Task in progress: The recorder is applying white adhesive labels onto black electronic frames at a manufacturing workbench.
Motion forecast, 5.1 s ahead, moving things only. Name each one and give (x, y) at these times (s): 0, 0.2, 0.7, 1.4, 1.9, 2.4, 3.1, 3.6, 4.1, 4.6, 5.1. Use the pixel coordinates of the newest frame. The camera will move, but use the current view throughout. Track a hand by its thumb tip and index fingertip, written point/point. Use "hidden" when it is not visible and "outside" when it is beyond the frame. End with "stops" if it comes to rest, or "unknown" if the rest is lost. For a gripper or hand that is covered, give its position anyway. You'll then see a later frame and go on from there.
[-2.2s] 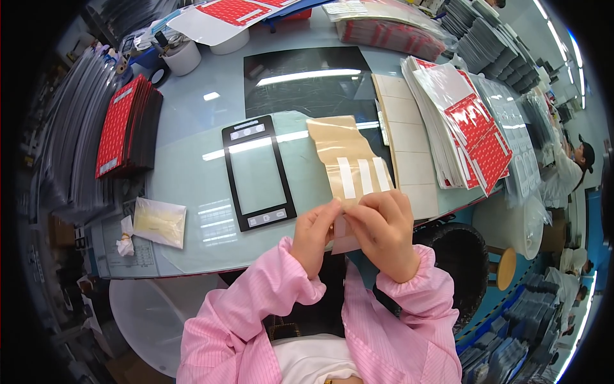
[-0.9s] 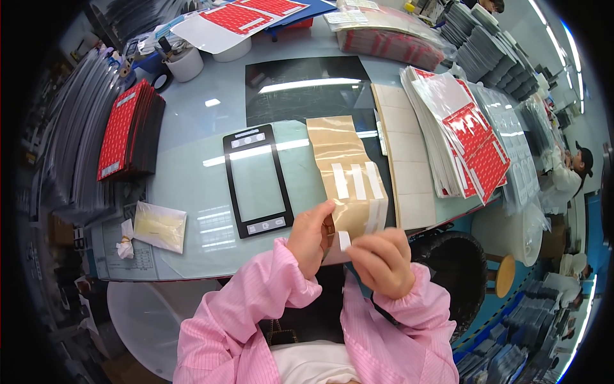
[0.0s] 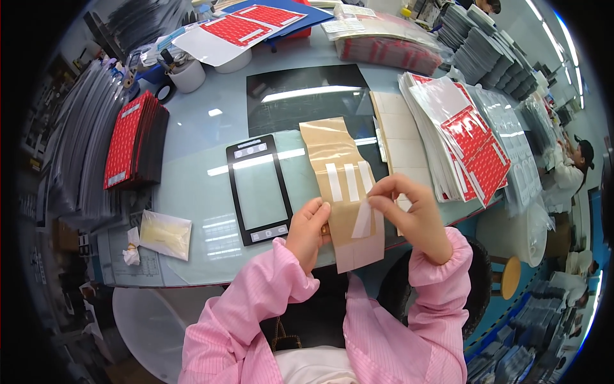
brown glossy backing sheet with white strips: (343, 187) (343, 189) (342, 187) (335, 184) (331, 163) (325, 156) stops
white adhesive strip: (362, 219) (372, 199) (345, 225) (340, 229) (329, 185) (322, 180) stops
sheet of white label blocks: (403, 154) (403, 154) (403, 154) (403, 154) (403, 154) (403, 154) (403, 154) (411, 170) (410, 168) (411, 166) (401, 170)
left hand: (325, 202)/(339, 202) (325, 205)/(336, 201) (325, 202)/(336, 197) (340, 207)/(337, 192) (320, 166)/(293, 129) (341, 264)/(349, 232) (347, 268)/(353, 237) (381, 237)/(384, 239) (400, 214)/(409, 216) (402, 213)/(412, 217) (394, 221)/(401, 224)
right hand: (371, 203)/(371, 198) (382, 186)/(382, 182) (349, 213)/(351, 209) (353, 216)/(356, 186) (364, 210)/(378, 172) (397, 166)/(402, 160) (416, 246)/(419, 228) (431, 235)/(432, 229) (462, 215)/(437, 229) (430, 219)/(435, 230) (432, 220)/(432, 237)

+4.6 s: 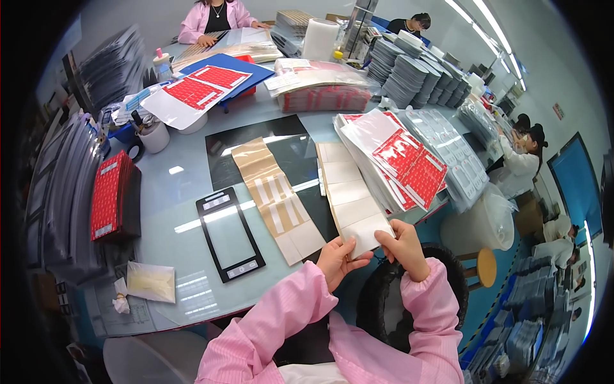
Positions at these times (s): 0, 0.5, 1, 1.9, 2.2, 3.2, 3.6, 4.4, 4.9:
brown glossy backing sheet with white strips: (276, 200) (276, 200) (276, 200) (276, 200) (298, 223) (298, 226) (296, 227) (297, 222) (297, 222)
white adhesive strip: (276, 219) (276, 219) (276, 219) (276, 219) (291, 243) stops
left hand: (350, 234)/(361, 236) (345, 242)/(353, 244) (344, 283)/(343, 264) (302, 303)/(300, 281) (304, 305)/(303, 282) (315, 269)/(319, 261) (314, 268)/(317, 261) unknown
right hand: (374, 232)/(381, 240) (378, 233)/(382, 248) (386, 224)/(390, 231) (336, 254)/(335, 249) (331, 276)/(330, 282) (336, 267)/(338, 254) stops

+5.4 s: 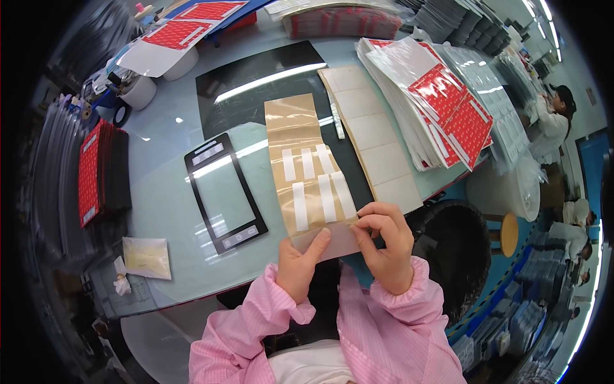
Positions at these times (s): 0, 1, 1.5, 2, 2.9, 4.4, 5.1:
white adhesive strip: (300, 205) (295, 189) stops
small white utility knife: (337, 121) (338, 129) (338, 201) (335, 199) (338, 203) (336, 114) (336, 114)
left hand: (327, 230)/(331, 225) (332, 240)/(329, 222) (326, 232)/(330, 223) (327, 233)/(331, 221) (327, 232)/(328, 228) (330, 257)/(329, 254) (333, 254)/(337, 234)
right hand: (355, 226)/(361, 224) (346, 140)/(348, 136) (348, 219)/(338, 195) (343, 219)/(334, 195) (351, 225)/(339, 201) (389, 211)/(398, 182) (409, 219)/(409, 208)

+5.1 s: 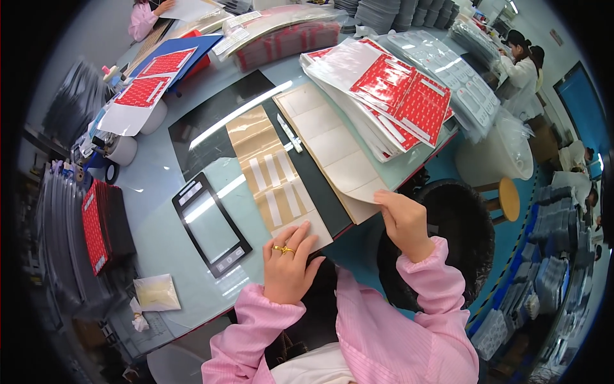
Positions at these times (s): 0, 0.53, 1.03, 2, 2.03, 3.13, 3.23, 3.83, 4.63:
brown glossy backing sheet with white strips: (276, 179) (276, 179) (276, 179) (276, 179) (276, 179) (276, 179) (276, 179) (276, 179) (277, 201)
white adhesive strip: (273, 208) (273, 208) (273, 208) (273, 208) (273, 208) (273, 208) (273, 208) (273, 208) (282, 225)
sheet of white label blocks: (331, 144) (329, 142) (343, 142) (325, 145) (325, 145) (335, 169) (334, 167) (330, 146) (330, 146)
left hand: (316, 258)/(313, 239) (353, 258)/(353, 236) (332, 228)/(341, 210) (315, 187)/(321, 174) (315, 187)/(321, 174) (347, 241)/(347, 226) (346, 240)/(348, 227) (321, 272)/(330, 264) (303, 252)/(324, 237)
right hand: (381, 208)/(376, 198) (380, 206)/(377, 200) (398, 198)/(393, 189) (399, 173)/(379, 161) (399, 175)/(380, 162) (379, 228)/(386, 196) (377, 226)/(385, 195) (332, 248)/(317, 230) (331, 243)/(327, 229)

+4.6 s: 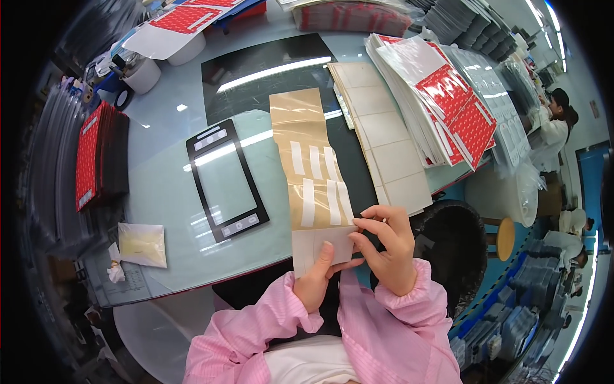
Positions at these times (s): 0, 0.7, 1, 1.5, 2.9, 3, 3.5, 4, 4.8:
brown glossy backing sheet with white strips: (313, 176) (321, 172) (316, 158) (316, 158) (316, 158) (316, 158) (316, 158) (316, 158) (323, 179)
white adhesive strip: (308, 203) (305, 194) (304, 187) (304, 187) (304, 187) (304, 187) (304, 187) (304, 187) (318, 209)
white adhesive strip: (349, 240) (349, 242) (354, 225) (345, 233) (313, 113) (313, 112) (298, 97) (298, 97) (311, 124)
left hand: (327, 238)/(347, 226) (321, 235)/(344, 227) (355, 286)/(355, 267) (334, 248)/(336, 224) (341, 250)/(344, 230) (341, 249)/(344, 231) (344, 247)/(344, 224) (329, 273)/(332, 263) (335, 244)/(347, 238)
right hand: (356, 235)/(359, 220) (358, 233)/(359, 227) (357, 214)/(358, 209) (354, 238)/(353, 230) (317, 108)/(319, 99) (317, 110)/(319, 97) (347, 94)/(349, 56) (366, 219)/(364, 199) (371, 242)/(369, 225)

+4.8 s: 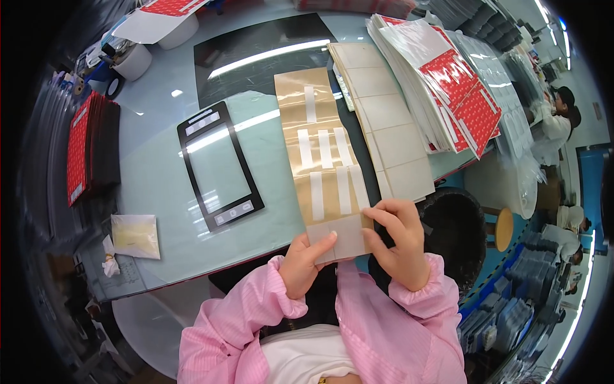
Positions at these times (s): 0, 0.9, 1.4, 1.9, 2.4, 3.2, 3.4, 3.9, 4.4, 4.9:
brown glossy backing sheet with white strips: (322, 163) (328, 166) (319, 138) (294, 118) stops
white adhesive strip: (317, 196) (323, 198) (316, 167) (298, 151) stops
small white utility knife: (343, 89) (343, 89) (343, 89) (343, 89) (343, 89) (350, 183) (349, 186) (344, 179) stops
white adhesive strip: (310, 104) (317, 107) (301, 82) (271, 72) stops
left hand: (334, 232)/(346, 226) (346, 228)/(348, 225) (333, 231)/(306, 194) (339, 221)/(339, 201) (333, 233)/(333, 212) (338, 225)/(335, 189) stops
right hand: (372, 230)/(370, 212) (366, 228)/(369, 222) (365, 187)/(366, 183) (197, 225)/(183, 215) (238, 162)/(238, 152) (363, 200)/(356, 172) (358, 207)/(352, 179) (357, 203)/(346, 177) stops

